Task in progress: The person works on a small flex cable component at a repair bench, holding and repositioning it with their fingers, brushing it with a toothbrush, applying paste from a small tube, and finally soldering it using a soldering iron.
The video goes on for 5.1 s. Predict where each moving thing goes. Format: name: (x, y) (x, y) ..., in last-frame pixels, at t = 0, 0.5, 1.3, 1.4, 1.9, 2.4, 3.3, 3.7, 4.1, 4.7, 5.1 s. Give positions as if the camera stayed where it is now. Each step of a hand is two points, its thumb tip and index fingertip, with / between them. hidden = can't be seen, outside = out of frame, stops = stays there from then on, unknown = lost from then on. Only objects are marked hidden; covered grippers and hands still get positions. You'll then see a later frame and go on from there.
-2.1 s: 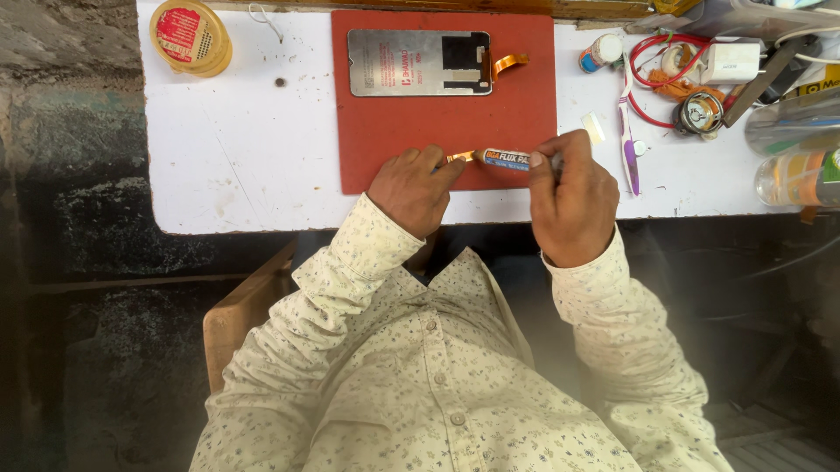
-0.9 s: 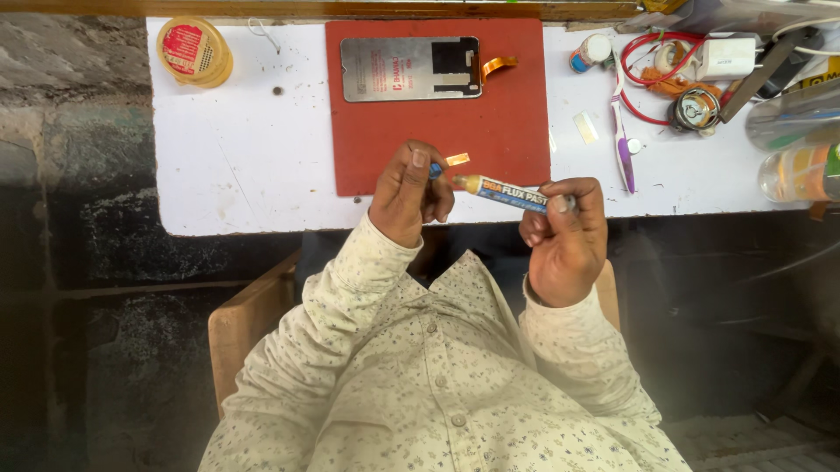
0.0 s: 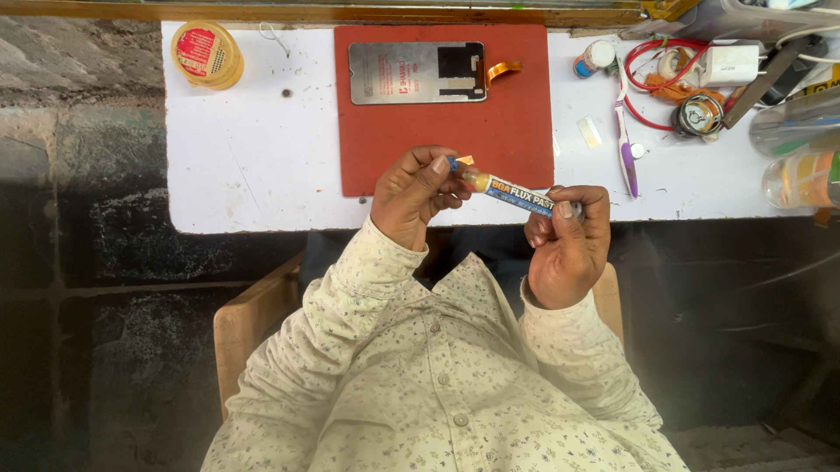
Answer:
flux paste syringe: (521, 197) (521, 201) (362, 146) (268, 108) (244, 113) stops
small blue syringe cap: (451, 164) (461, 177) (288, 156) (222, 148) (230, 164) stops
small blue solder paste jar: (587, 64) (587, 64) (587, 64) (587, 64) (584, 71) (553, 141) (435, 152) (437, 163) (426, 160) (429, 160) (433, 143)
round white jar lid: (601, 54) (601, 54) (601, 54) (601, 54) (597, 63) (573, 136) (454, 153) (458, 161) (445, 158) (447, 166) (572, 97)
left hand: (438, 162)/(455, 159) (454, 178)/(463, 163) (295, 165)/(304, 153) (240, 147)/(228, 138) (254, 163)/(223, 164) (364, 190)/(321, 151) (443, 161)/(443, 135) (450, 172)/(439, 149) (419, 145)/(425, 144) (417, 133)/(439, 145) (422, 135)/(439, 129)
right hand: (565, 202)/(561, 200) (560, 208)/(562, 205) (480, 177)/(478, 150) (534, 118)/(554, 97) (573, 75)/(584, 36) (559, 157)/(583, 128) (546, 183)/(549, 170) (459, 170)/(455, 156) (437, 185)/(450, 165) (455, 186)/(450, 178) (552, 112)/(564, 79)

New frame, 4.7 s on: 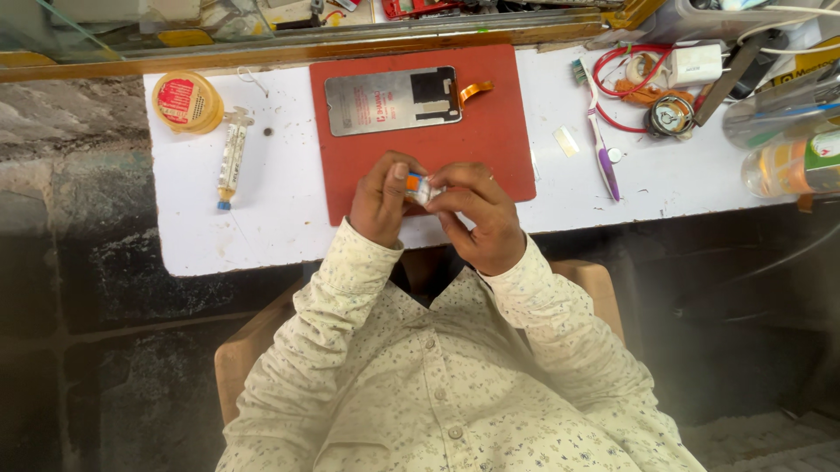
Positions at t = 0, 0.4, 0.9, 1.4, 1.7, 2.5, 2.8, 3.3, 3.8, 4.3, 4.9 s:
small blue solder paste jar: (415, 185) (417, 169) (401, 163) (399, 176) (405, 179) (414, 181) stops
round white jar lid: (430, 193) (543, 117) (552, 106) stops
thin metal blade: (537, 164) (537, 164) (537, 164) (543, 198) (544, 223) (428, 176) (432, 188) (450, 179) (434, 185) (444, 192) (463, 176)
left hand: (400, 162)/(423, 171) (405, 164)/(421, 156) (375, 150)/(400, 150) (370, 151)/(408, 168) (383, 152)/(410, 175) (402, 153)/(419, 173) (409, 154)/(424, 170) (399, 150)/(421, 169) (413, 156)/(424, 172) (417, 159)/(423, 175) (409, 151)/(424, 172)
right hand: (441, 209)/(435, 203) (526, 131)/(534, 101) (560, 177)/(553, 153) (539, 233)/(552, 209) (552, 228)/(561, 230) (441, 188)/(431, 175) (442, 197)/(437, 187) (467, 189)/(466, 176) (453, 197)/(441, 186) (460, 199)/(450, 189) (478, 187)/(482, 175)

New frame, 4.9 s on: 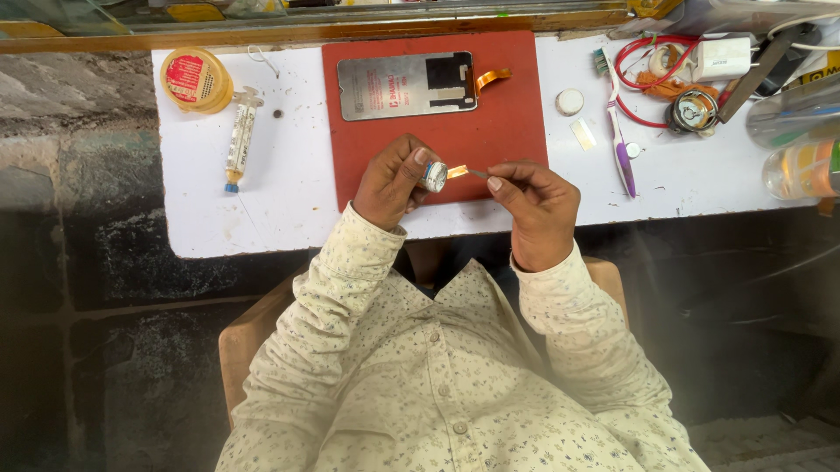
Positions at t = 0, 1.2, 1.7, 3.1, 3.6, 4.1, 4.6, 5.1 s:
small blue solder paste jar: (433, 176) (437, 204) stops
left hand: (423, 145)/(437, 166) (453, 195)/(457, 173) (455, 195)/(458, 173) (449, 193)/(454, 173) stops
right hand: (492, 184)/(496, 172) (493, 193)/(488, 184) (490, 196)/(485, 187) (496, 177)/(488, 167) (495, 168)/(493, 163) (491, 162)/(491, 159) (489, 169)/(487, 160) (490, 179)/(483, 168)

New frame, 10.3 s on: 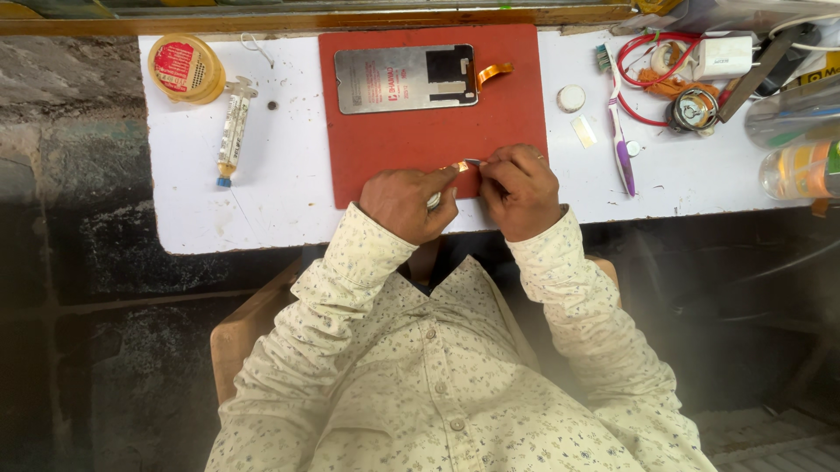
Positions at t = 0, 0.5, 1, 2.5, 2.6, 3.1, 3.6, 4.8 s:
left hand: (448, 190)/(454, 171) (445, 190)/(452, 172) (444, 190)/(452, 170) (446, 191)/(453, 169) (445, 191)/(452, 169) (446, 190)/(452, 171) (445, 191)/(452, 169) (438, 172)/(443, 175)
right hand: (488, 174)/(487, 168) (486, 174)/(483, 171) (484, 176)/(475, 165) (491, 180)/(481, 172) (490, 179)/(480, 173) (492, 172)/(487, 163) (492, 178)/(481, 170) (479, 191)/(487, 176)

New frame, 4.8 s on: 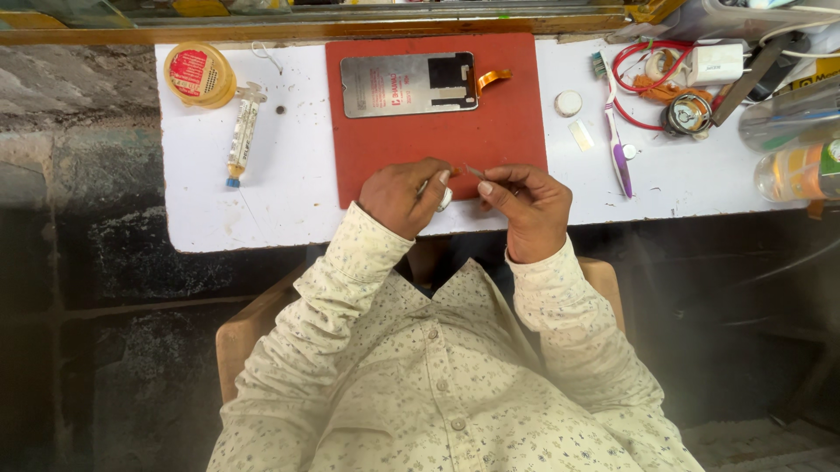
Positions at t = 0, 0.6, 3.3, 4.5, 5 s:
small blue solder paste jar: (440, 197) (435, 187) (303, 145) stops
thin metal blade: (476, 173) (552, 123) hidden hidden hidden
left hand: (444, 172)/(449, 175) (435, 167)/(444, 156) (375, 170)/(353, 150) (396, 180)/(390, 167) (540, 345)/(539, 301)
right hand: (483, 190)/(491, 175) (554, 120)/(563, 123) outside unknown

